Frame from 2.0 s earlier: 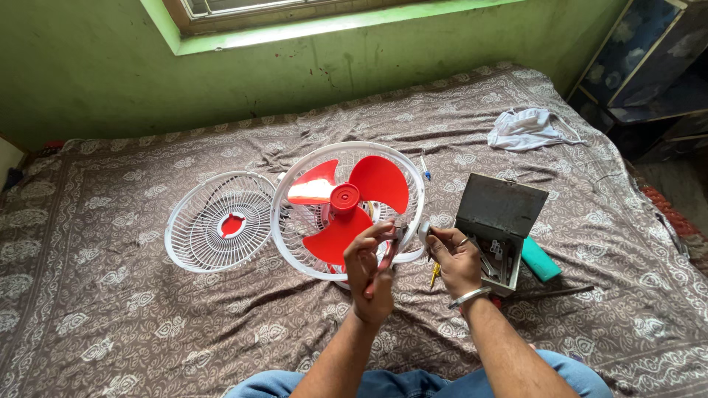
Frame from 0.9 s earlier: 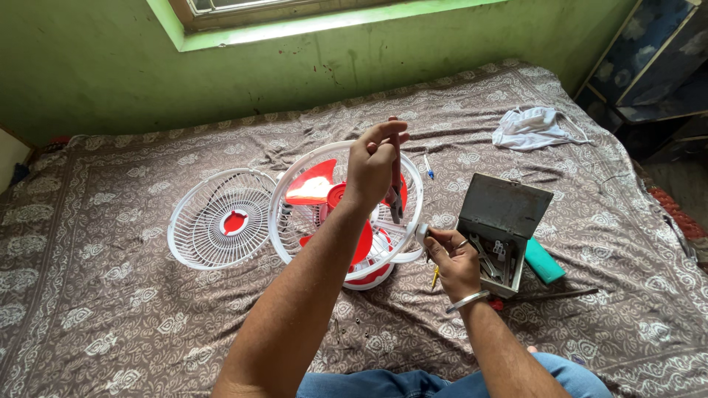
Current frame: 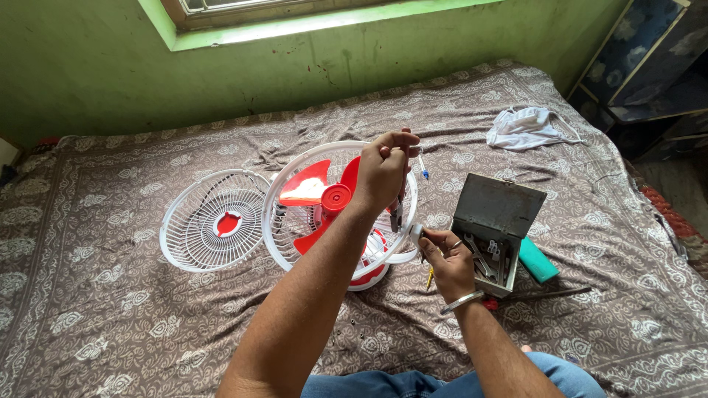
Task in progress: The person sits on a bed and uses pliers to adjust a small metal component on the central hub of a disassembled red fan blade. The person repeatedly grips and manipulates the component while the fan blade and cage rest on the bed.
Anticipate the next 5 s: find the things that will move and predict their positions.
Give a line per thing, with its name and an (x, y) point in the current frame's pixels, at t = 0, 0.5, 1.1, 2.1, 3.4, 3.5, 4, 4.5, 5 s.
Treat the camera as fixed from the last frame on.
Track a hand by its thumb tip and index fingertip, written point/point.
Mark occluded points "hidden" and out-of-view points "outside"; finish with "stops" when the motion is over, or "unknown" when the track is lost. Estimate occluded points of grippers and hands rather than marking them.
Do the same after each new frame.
red-handled pliers: (397, 199) (396, 200) (398, 200) (398, 199) (399, 200) (399, 200) (397, 210) (381, 247) (397, 195)
left hand: (397, 151)/(415, 143) (397, 148)/(412, 140) (398, 148)/(413, 138) (401, 148)/(414, 140) (400, 144)/(397, 133) (405, 139)/(399, 118) (395, 156)/(403, 152) (373, 255)/(367, 229) (393, 137)/(403, 129)

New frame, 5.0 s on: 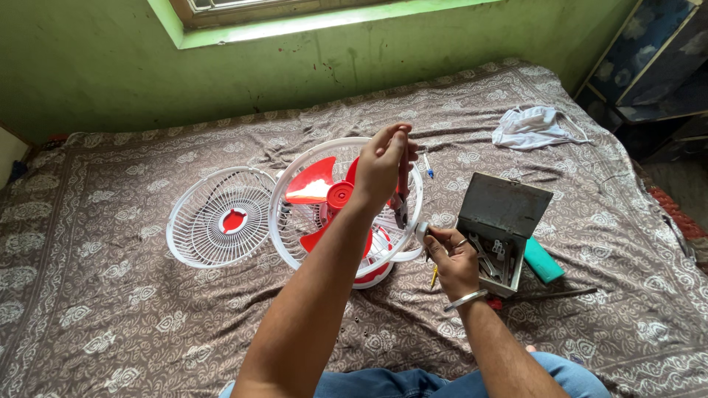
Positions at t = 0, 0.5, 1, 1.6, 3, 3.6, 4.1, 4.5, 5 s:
red-handled pliers: (403, 192) (399, 208) (388, 219) (406, 191) (407, 201) (390, 236) (396, 199) (403, 199) (386, 225)
left hand: (400, 134)/(410, 126) (386, 179)/(395, 167) (376, 204)/(376, 187) (399, 145)/(410, 142) (423, 140)/(419, 122) (382, 234)/(377, 220) (388, 156)/(394, 139) (405, 138)/(416, 134) (370, 206)/(375, 193)

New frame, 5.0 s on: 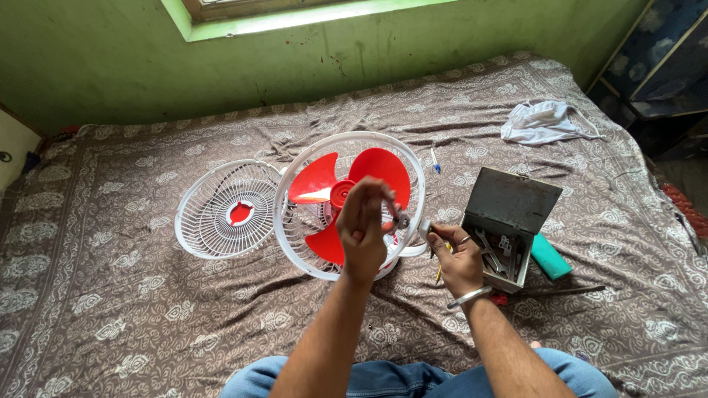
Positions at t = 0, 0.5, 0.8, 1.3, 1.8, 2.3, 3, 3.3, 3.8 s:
red-handled pliers: (393, 218) (388, 216) (344, 231) hidden hidden hidden (340, 326) stops
small metal wrench: (431, 250) (431, 249) (431, 248) (430, 252) (433, 256) (451, 240) hidden hidden hidden
left hand: (377, 198)/(382, 185) (368, 195)/(365, 180) (314, 233)/(320, 218) (411, 333)/(419, 321) (408, 324)/(414, 312) (388, 313)/(397, 297) (410, 317)/(406, 296) (419, 220)/(419, 215) (416, 226)/(416, 223)
right hand: (430, 237)/(432, 229) (430, 238)/(433, 228) (430, 234)/(434, 225) (429, 235)/(435, 228) (434, 233)/(435, 229) (462, 229)/(454, 228) (440, 228)/(440, 228) stops

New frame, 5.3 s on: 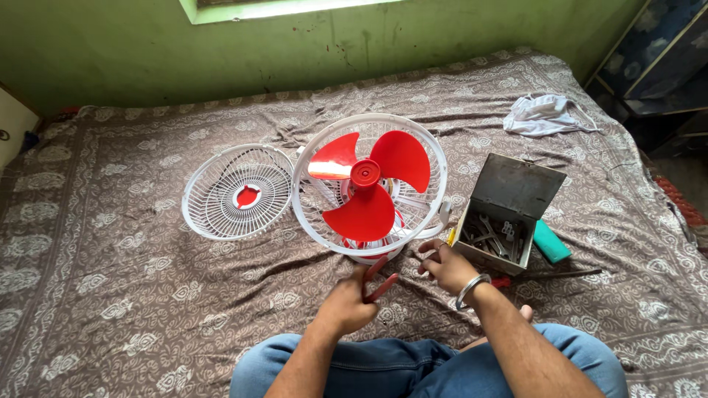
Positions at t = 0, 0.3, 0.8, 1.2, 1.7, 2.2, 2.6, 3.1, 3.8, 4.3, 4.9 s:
red-handled pliers: (370, 290) (398, 295) (393, 280) (403, 302) (523, 228) (501, 206) (509, 219) (489, 229) (484, 227) (484, 223) (483, 219)
small metal wrench: (421, 259) (417, 262) (409, 267) (402, 271) (397, 260) (396, 262) (398, 259) (398, 260) (401, 261) hidden hidden
left hand: (369, 305)/(368, 276) (394, 314)/(411, 275) (385, 296)/(395, 256) (398, 310)/(408, 269) (397, 281)/(405, 272) (396, 278)/(404, 271) (398, 275)/(405, 270) (397, 276)/(405, 272) (397, 277)/(406, 275) (410, 287)/(417, 287) (470, 208)/(485, 227)
right hand: (424, 261)/(420, 252) (414, 275)/(409, 266) (405, 303)/(395, 256) (400, 308)/(409, 290) (531, 259)/(513, 244) (506, 220)/(483, 214) (515, 249)/(502, 228) (489, 248)/(492, 237) (487, 246)/(493, 237) (490, 241)/(506, 238) (492, 237)/(504, 220)

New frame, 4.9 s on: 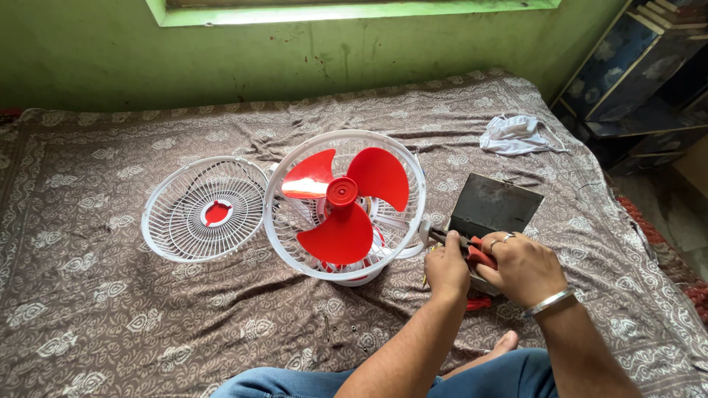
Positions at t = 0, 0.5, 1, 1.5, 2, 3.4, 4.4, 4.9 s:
red-handled pliers: (467, 247) (465, 243) (468, 245) (469, 257) (472, 264) (468, 259) stops
white table fan with red blades: (342, 196) (342, 196) (340, 196) (345, 201) (347, 209) (344, 205) stops
small metal wrench: hidden hidden (396, 242) (408, 248) (409, 257) (383, 220) (396, 210) (404, 205)
left hand: (452, 233)/(467, 252) (448, 231)/(462, 249) (418, 269)/(397, 256) (398, 270)/(401, 266) (393, 279)/(400, 270) (378, 234)/(376, 217) (406, 215)/(399, 202) (411, 206)/(409, 201)
right hand: (475, 265)/(486, 247) (504, 279)/(507, 235) (498, 274)/(503, 242) (497, 286)/(503, 258) (490, 288)/(507, 265) (491, 285)/(500, 263) (492, 287)/(502, 264) (492, 288)/(502, 268)

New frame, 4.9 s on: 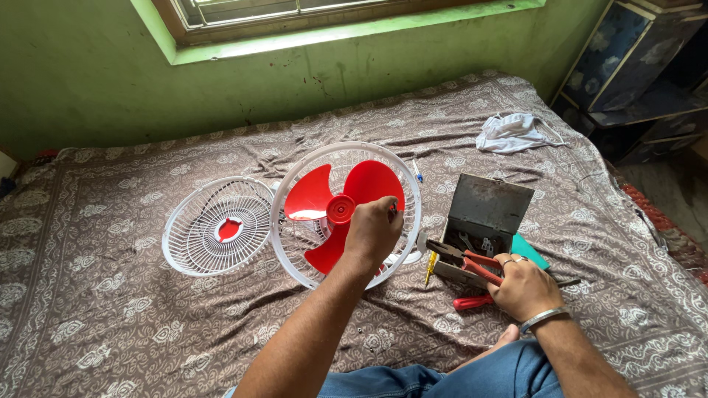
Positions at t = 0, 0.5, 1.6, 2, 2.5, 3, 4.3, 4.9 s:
left hand: (399, 210)/(397, 206) (404, 207)/(407, 207) (409, 216)/(408, 212) (407, 265)/(402, 201) (408, 249)/(398, 207) (415, 236)/(398, 213) stops

